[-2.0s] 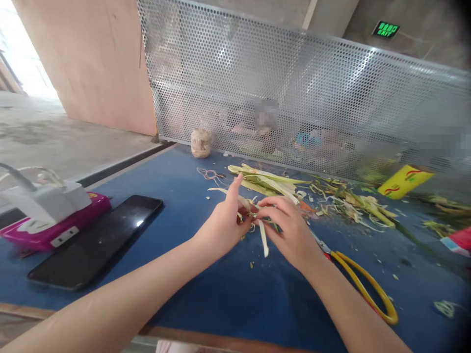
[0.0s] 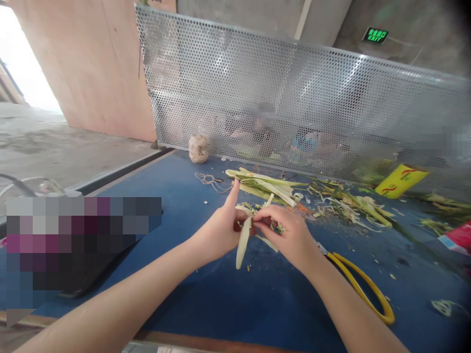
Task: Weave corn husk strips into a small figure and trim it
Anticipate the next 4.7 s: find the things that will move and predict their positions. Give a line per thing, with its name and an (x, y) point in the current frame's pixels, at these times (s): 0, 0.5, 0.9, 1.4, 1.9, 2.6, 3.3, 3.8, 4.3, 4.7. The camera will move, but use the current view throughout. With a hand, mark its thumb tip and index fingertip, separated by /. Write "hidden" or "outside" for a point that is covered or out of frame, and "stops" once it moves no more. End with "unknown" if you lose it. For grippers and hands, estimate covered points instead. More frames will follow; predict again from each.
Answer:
partly woven corn husk figure: (250, 221) (249, 228) (256, 221) (262, 221) (265, 219) (259, 226) (262, 227) (264, 223) (263, 211) (263, 211)
left hand: (256, 231)/(238, 181) (255, 236)/(248, 186) (259, 237)/(237, 180) (262, 229)/(224, 184) (263, 227)/(226, 193) (263, 232)/(237, 201) (259, 238)/(241, 200) (264, 233)/(243, 198) (259, 220)/(242, 190) (261, 220)/(242, 188)
right hand: (258, 224)/(255, 225) (252, 233)/(250, 223) (257, 221)/(263, 217) (264, 207)/(271, 208) (269, 209)/(256, 196) (262, 217)/(265, 229) (265, 222)/(268, 226) (264, 219)/(267, 226) (289, 196)/(275, 199) (257, 219)/(253, 212)

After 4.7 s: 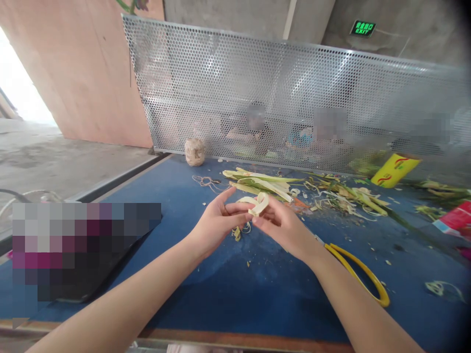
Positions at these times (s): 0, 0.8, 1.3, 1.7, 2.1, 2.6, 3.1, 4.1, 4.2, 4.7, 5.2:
partly woven corn husk figure: (258, 208) (259, 209) (270, 201) (256, 210) (255, 211) (256, 206) (261, 208) (250, 209) (250, 212) (251, 215) (251, 217)
left hand: (256, 216)/(238, 188) (256, 221)/(220, 177) (259, 240)/(231, 191) (244, 196)/(221, 188) (235, 198)/(211, 181) (236, 193)/(214, 180) (260, 227)/(226, 183) (248, 215)/(209, 175) (247, 214)/(208, 174) (253, 216)/(217, 175) (253, 217)/(230, 179)
right hand: (253, 216)/(249, 210) (253, 216)/(251, 214) (274, 192)/(275, 193) (258, 212)/(255, 210) (252, 214)/(250, 214) (253, 214)/(254, 209) (260, 205)/(261, 205) (255, 210)/(252, 202) (256, 211)/(251, 202) (258, 215)/(249, 214) (260, 216)/(248, 211)

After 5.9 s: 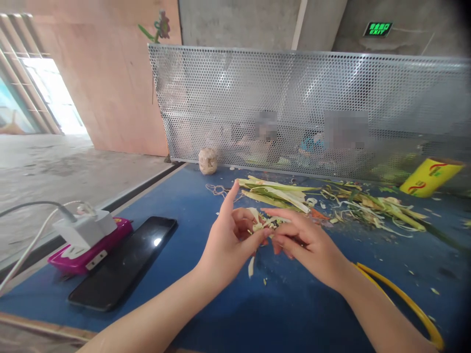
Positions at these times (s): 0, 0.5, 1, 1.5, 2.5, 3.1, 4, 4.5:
partly woven corn husk figure: (265, 227) (261, 223) (266, 231) (268, 237) (256, 237) (261, 228) (263, 232) (252, 237)
left hand: (272, 229)/(237, 181) (267, 224)/(225, 173) (271, 240)/(229, 176) (274, 245)/(230, 177) unknown
right hand: (276, 237)/(265, 211) (288, 230)/(282, 195) (268, 235)/(265, 201) (267, 245)/(265, 242) (265, 239)/(265, 244) (266, 234)/(257, 235) (269, 229)/(256, 216) (260, 241)/(250, 235)

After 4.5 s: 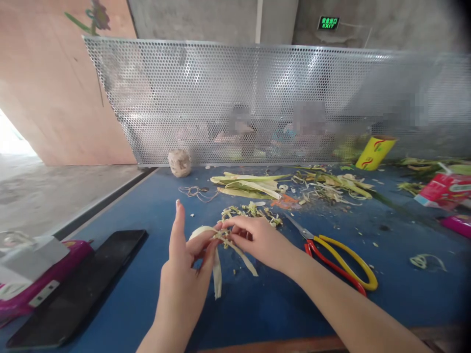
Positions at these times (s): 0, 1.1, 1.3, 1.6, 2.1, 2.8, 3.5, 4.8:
partly woven corn husk figure: (221, 235) (226, 239) (223, 243) (218, 242) (220, 240) (223, 243) (224, 245) (230, 244)
left hand: (215, 240)/(177, 205) (229, 244)/(198, 208) (225, 245)/(188, 208) (219, 243)/(184, 209) (222, 242)/(183, 210) (227, 250)/(182, 210) (228, 253)/(177, 209) (229, 253)/(158, 212)
right hand: (230, 238)/(221, 233) (238, 227)/(228, 227) (234, 228)/(230, 214) (226, 247)/(219, 222) (234, 239)/(231, 227) (222, 250)/(210, 233) (222, 249)/(221, 246) (228, 238)/(223, 250)

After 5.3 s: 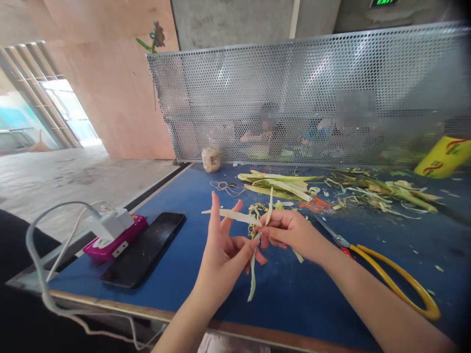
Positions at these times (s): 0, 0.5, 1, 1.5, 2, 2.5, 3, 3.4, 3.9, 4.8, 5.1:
partly woven corn husk figure: (259, 228) (260, 225) (255, 228) (254, 232) (253, 232) (249, 230) (249, 232) (249, 232) (251, 227) stops
left hand: (260, 237)/(214, 192) (261, 239)/(212, 194) (258, 238)/(216, 196) (259, 237)/(220, 198) (258, 238)/(219, 198) (252, 233)/(220, 203) (251, 234)/(226, 206) (251, 233)/(225, 206) (248, 233)/(220, 201) (251, 236)/(224, 200) (250, 237)/(225, 200)
right hand: (258, 230)/(257, 233) (256, 225)/(258, 232) (256, 223)/(249, 202) (261, 219)/(246, 209) (256, 228)/(246, 213) (261, 229)/(257, 218) (260, 250)/(250, 242) (256, 247)/(251, 242) (255, 224)/(257, 230) (254, 226)/(259, 207) (255, 230)/(255, 218)

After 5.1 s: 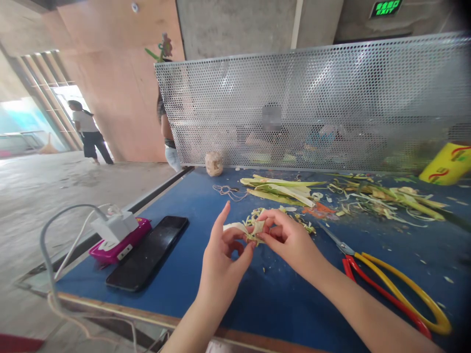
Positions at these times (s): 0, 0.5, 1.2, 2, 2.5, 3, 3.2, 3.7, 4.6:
left hand: (254, 242)/(229, 205) (250, 238)/(225, 205) (256, 243)/(231, 207) (255, 245)/(233, 207) (256, 243)/(232, 208) (260, 248)/(235, 208) (257, 244)/(233, 208) (253, 239)/(224, 209) (257, 241)/(220, 211)
right hand: (258, 235)/(258, 223) (260, 243)/(250, 230) (264, 236)/(262, 234) (261, 239)/(258, 241) (263, 242)/(260, 245) (261, 239)/(265, 246) (265, 234)/(261, 231) (265, 248)/(260, 250) (263, 237)/(262, 233)

